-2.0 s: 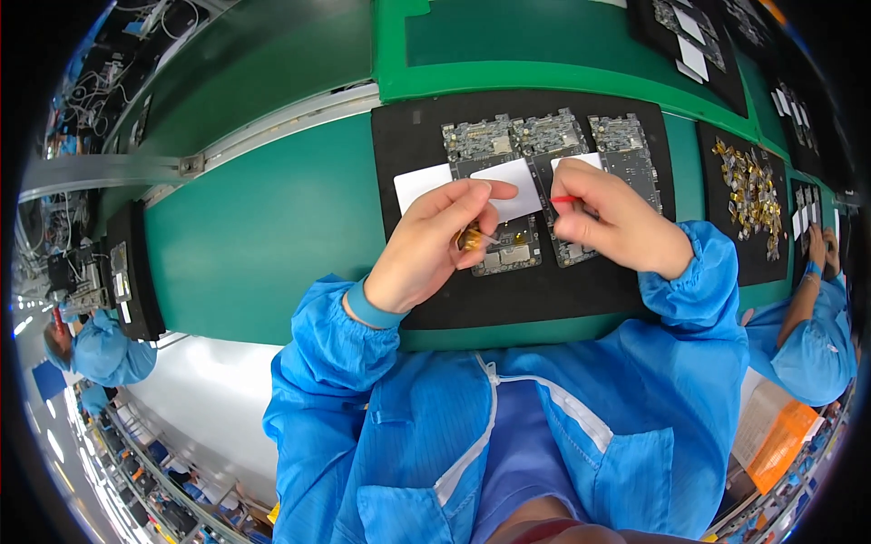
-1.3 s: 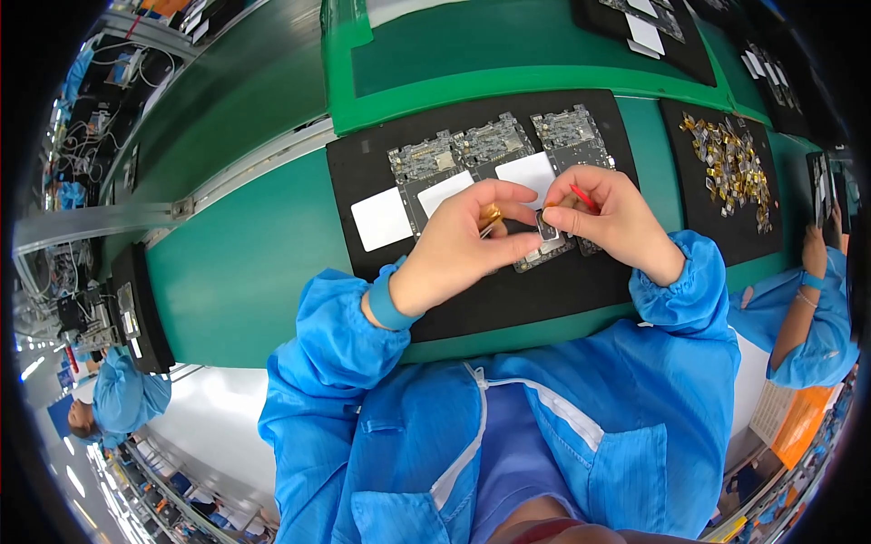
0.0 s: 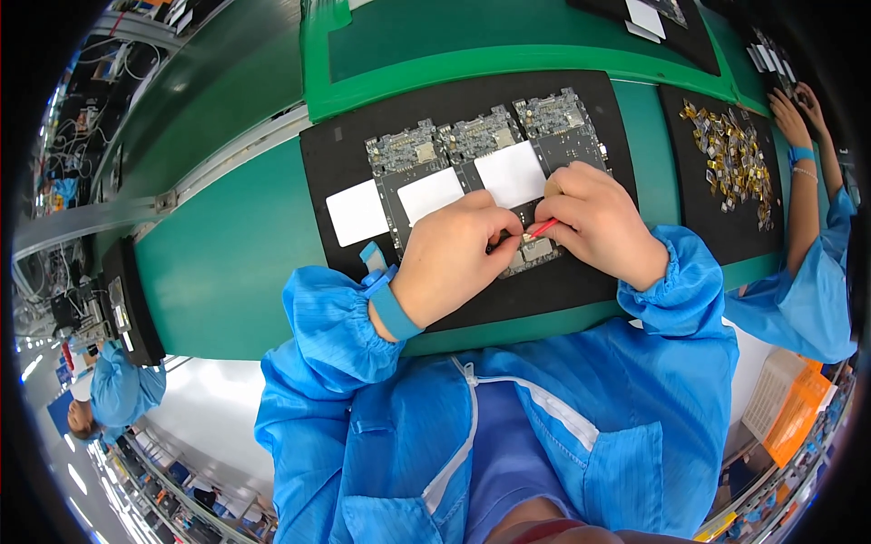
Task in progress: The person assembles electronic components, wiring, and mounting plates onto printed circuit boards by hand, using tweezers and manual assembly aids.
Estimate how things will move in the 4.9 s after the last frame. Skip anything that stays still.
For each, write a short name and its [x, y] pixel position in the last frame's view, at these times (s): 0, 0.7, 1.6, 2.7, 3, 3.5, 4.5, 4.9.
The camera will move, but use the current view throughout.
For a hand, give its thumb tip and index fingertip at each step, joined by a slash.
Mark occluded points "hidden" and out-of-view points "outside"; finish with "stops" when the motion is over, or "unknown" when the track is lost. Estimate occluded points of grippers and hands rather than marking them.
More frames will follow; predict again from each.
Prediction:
red pointed stick tool: [543, 227] [547, 242] hidden [608, 193] [605, 203] [609, 207] [628, 213] [638, 216]
dark circuit board: [566, 152] [566, 152] [566, 152] [566, 152] [566, 152] [566, 152] [576, 177] [593, 176]
left hand: [513, 245]/[510, 232] [517, 280]/[516, 246] [515, 165]/[519, 143] [588, 213]/[590, 203] [588, 251]/[591, 210] [585, 252]/[589, 213] [570, 203]/[582, 165] [576, 117]/[576, 135]
right hand: [547, 227]/[552, 216] [549, 251]/[553, 231] [561, 221]/[576, 210] [599, 204]/[606, 194] [600, 211]/[608, 198] [605, 215]/[612, 201] [600, 223]/[611, 212] [602, 238]/[608, 191]

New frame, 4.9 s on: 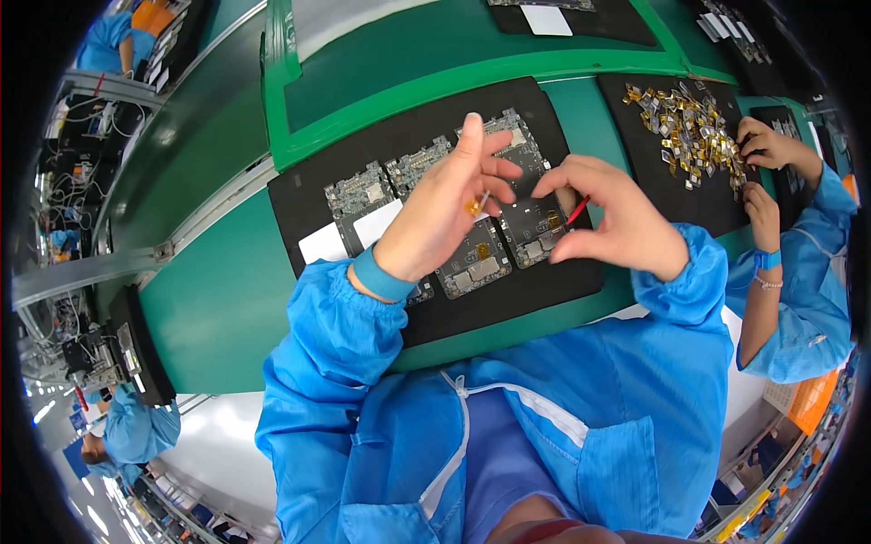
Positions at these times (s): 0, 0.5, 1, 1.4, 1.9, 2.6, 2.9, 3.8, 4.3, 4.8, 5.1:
red pointed stick tool: [577, 212] [554, 236] [598, 250] [603, 204] [591, 200] [564, 197] [549, 221] [575, 205] [557, 225] [614, 176] [639, 155]
small module with gold flex cable: hidden [516, 222] [554, 225] [554, 223] [550, 219] [549, 222] [548, 227] stops
left hand: [487, 130]/[511, 145] [483, 149]/[521, 164] [534, 218]/[548, 216] [543, 233]/[546, 197] [537, 249]/[533, 187] [527, 277]/[530, 205] [529, 274]/[527, 200] [534, 265]/[527, 199] unknown
right hand: [544, 240]/[542, 194] [528, 233]/[524, 209] [564, 234]/[563, 225] [561, 230]/[556, 208] [554, 217]/[554, 209] [548, 219]/[548, 211] [551, 222]/[550, 214] [567, 217]/[576, 196] [574, 220]/[569, 208] [575, 251]/[571, 240] [574, 241]/[571, 222]

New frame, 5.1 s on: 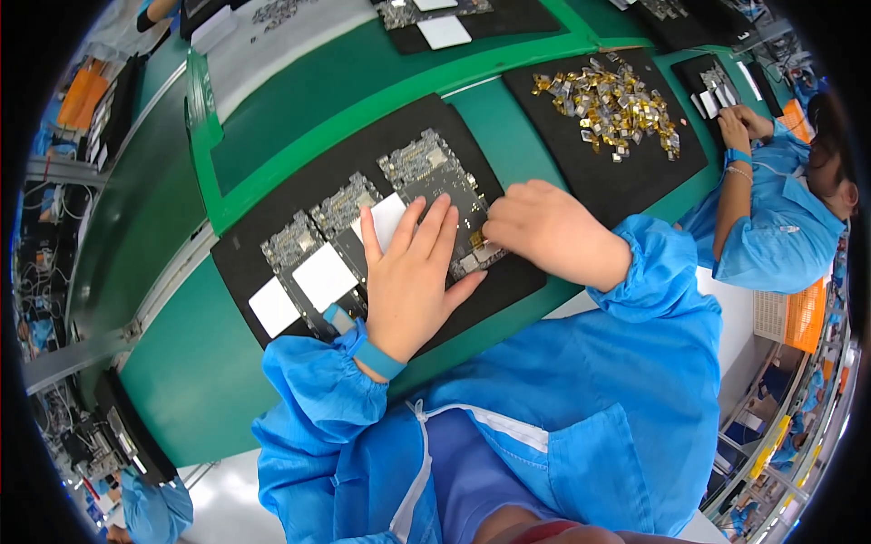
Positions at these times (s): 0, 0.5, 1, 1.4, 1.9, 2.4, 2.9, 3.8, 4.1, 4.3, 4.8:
red pointed stick tool: [563, 142] [591, 108] [531, 212] [446, 239] [447, 243] [439, 249] [432, 256] [442, 292] [440, 256] [432, 274] [427, 280]
small module with gold flex cable: hidden hidden [487, 238] [413, 254] [422, 265] [422, 273] [422, 275] [429, 285] stops
left hand: [474, 275]/[453, 210] [459, 276]/[442, 230] [441, 249]/[440, 214] [398, 276]/[396, 241] [394, 307]/[386, 282] [411, 328]/[389, 275] [410, 324]/[389, 273] [413, 320]/[396, 272] [403, 290]/[388, 237] [405, 286]/[393, 230] [397, 284]/[377, 219]
right hand: [510, 243]/[503, 225] [578, 113]/[586, 97] [499, 255]/[474, 225] [416, 279]/[396, 255] [424, 264]/[419, 257] [422, 272]/[419, 263] [419, 271]/[416, 266] [439, 285]/[427, 275] [455, 265]/[445, 249] [456, 274]/[449, 266] [448, 285]/[437, 277]

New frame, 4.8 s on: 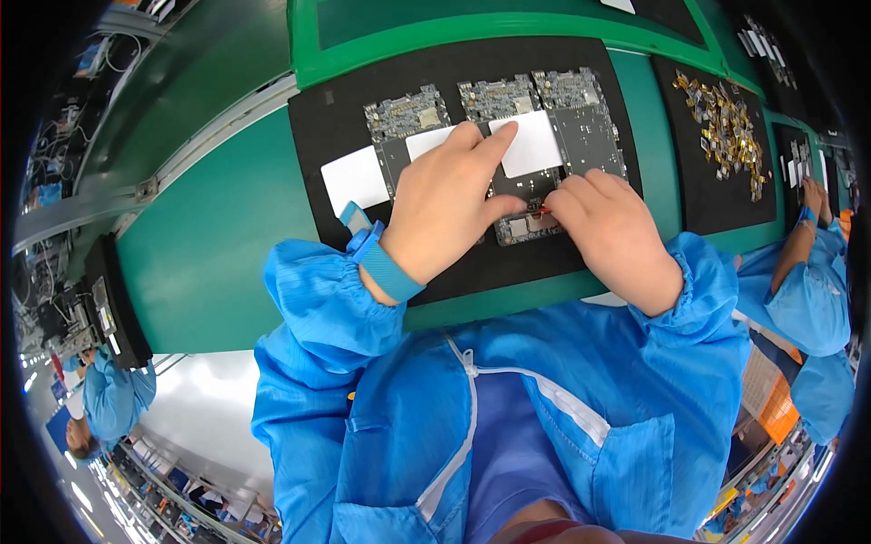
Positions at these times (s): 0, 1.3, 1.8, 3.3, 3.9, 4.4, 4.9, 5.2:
red pointed stick tool: [544, 211] [472, 204] [471, 200] [460, 220] [469, 231] [465, 217] [490, 217] hidden
left hand: [505, 205]/[514, 129] [440, 231]/[434, 192] [436, 263]/[431, 205] [443, 256]/[435, 206] [446, 255]/[439, 202] [444, 257]/[440, 205] [440, 269]/[420, 196] [356, 240]/[300, 187]
right hand: [563, 224]/[558, 211] [453, 219]/[452, 210] [460, 216]/[457, 205] [474, 219]/[460, 211] [482, 226]/[462, 213] [491, 226]/[481, 212] [513, 226]/[512, 192] [633, 154]/[638, 137]

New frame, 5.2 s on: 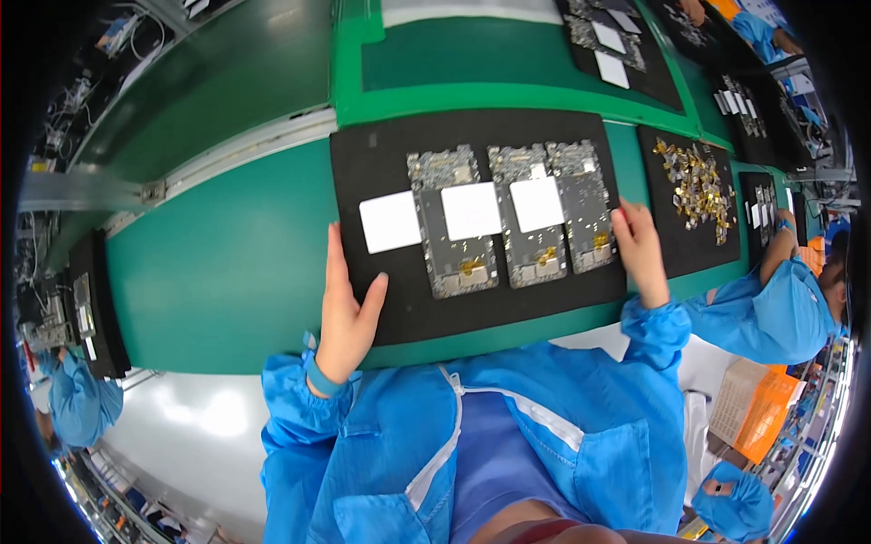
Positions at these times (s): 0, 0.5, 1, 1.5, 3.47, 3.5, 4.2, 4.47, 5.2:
red pointed stick tool: hidden hidden hidden hidden hidden hidden [542, 205] [574, 197] [581, 216]
black foam tray: hidden hidden outside [615, 29] [470, 216] stops
bunch of small gold flex components: hidden hidden hidden hidden hidden hidden [506, 212] [515, 232] [508, 235]
left hand: [380, 275]/[335, 220] [412, 156]/[412, 94] [573, 80]/[554, 60] [559, 26]/[553, 24] [339, 219]/[347, 197] [340, 218]/[348, 196] [494, 204]/[515, 201] [505, 218]/[522, 213] [489, 233]/[490, 240]
right hand: [612, 212]/[616, 198] [670, 122]/[665, 124] [655, 97]/[661, 95] [667, 62]/[656, 63] [699, 186]/[702, 184] [703, 185]/[706, 185] [506, 228]/[513, 202] [533, 206]/[541, 195] [512, 272]/[506, 256]

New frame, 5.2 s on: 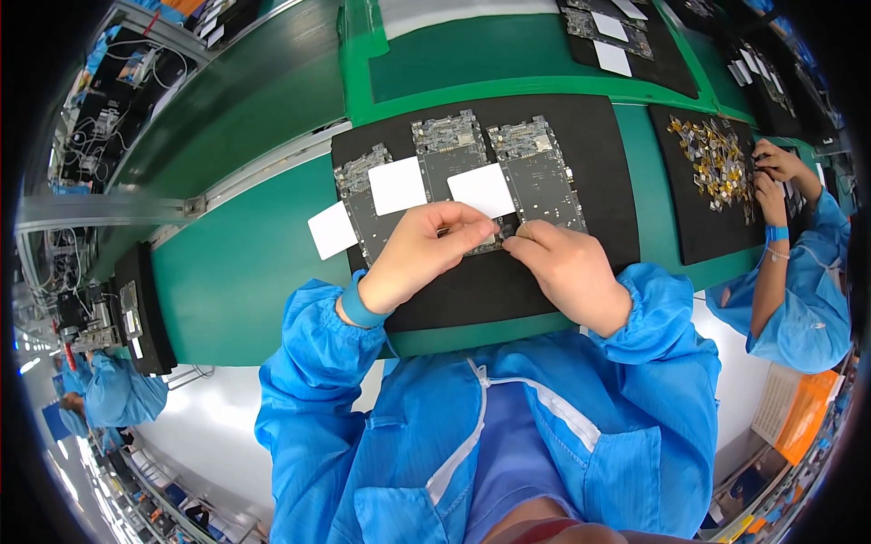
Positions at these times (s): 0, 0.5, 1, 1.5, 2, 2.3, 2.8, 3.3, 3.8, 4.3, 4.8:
red pointed stick tool: [587, 200] [594, 213] hidden hidden hidden hidden [565, 242] [565, 242] [573, 195] [527, 192] [504, 210]
dark circuit board: [538, 184] [538, 184] [538, 184] [535, 185] [549, 194] stops
bunch of small gold flex components: [512, 224] [507, 227] hidden hidden hidden hidden hidden hidden [509, 198] [469, 220] [437, 236]
left hand: [489, 223]/[495, 231] [540, 240]/[536, 237] [547, 269]/[543, 227] [548, 270]/[545, 229] [549, 270]/[547, 235] [546, 215]/[555, 181] [550, 224]/[562, 184] [553, 223]/[565, 183] [522, 221]/[529, 169] [474, 220]/[490, 194] [471, 240]/[469, 238]
right hand: [522, 262]/[514, 245] [559, 236]/[558, 226] [566, 227]/[561, 217] [568, 228]/[559, 210] [588, 238]/[582, 210] [586, 228]/[578, 221] [571, 245]/[573, 237] [571, 244]/[573, 236] [574, 206]/[565, 193] [498, 231]/[488, 195] [481, 238]/[468, 219]

